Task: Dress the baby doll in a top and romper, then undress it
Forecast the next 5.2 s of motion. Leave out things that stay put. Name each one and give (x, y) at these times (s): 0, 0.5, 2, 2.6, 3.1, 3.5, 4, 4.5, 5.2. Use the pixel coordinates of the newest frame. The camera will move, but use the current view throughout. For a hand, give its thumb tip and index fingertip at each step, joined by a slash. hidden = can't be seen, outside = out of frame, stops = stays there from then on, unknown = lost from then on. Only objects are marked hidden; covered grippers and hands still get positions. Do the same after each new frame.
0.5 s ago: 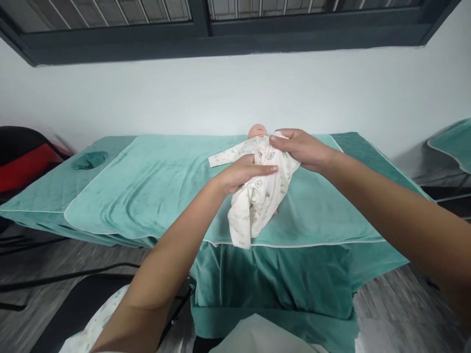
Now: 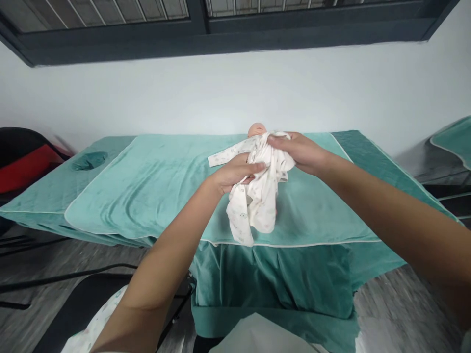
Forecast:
white patterned baby romper pants: (259, 184) (263, 186) (263, 211) (272, 205) (270, 193) (264, 186) (258, 192) stops
left hand: (271, 163)/(268, 166) (265, 150)/(269, 149) (277, 207)/(277, 200) (288, 193)/(286, 185) (268, 174)/(271, 169) (260, 167)/(263, 163) (258, 176)/(256, 170) (258, 174)/(252, 171) (254, 166)/(252, 168)
right hand: (266, 142)/(263, 151) (264, 158)/(260, 159) (280, 192)/(282, 194) (281, 189)/(282, 188) (285, 173)/(283, 174) (281, 169)/(283, 171) (258, 181)/(258, 173) (259, 173)/(263, 171) (254, 181)/(252, 178)

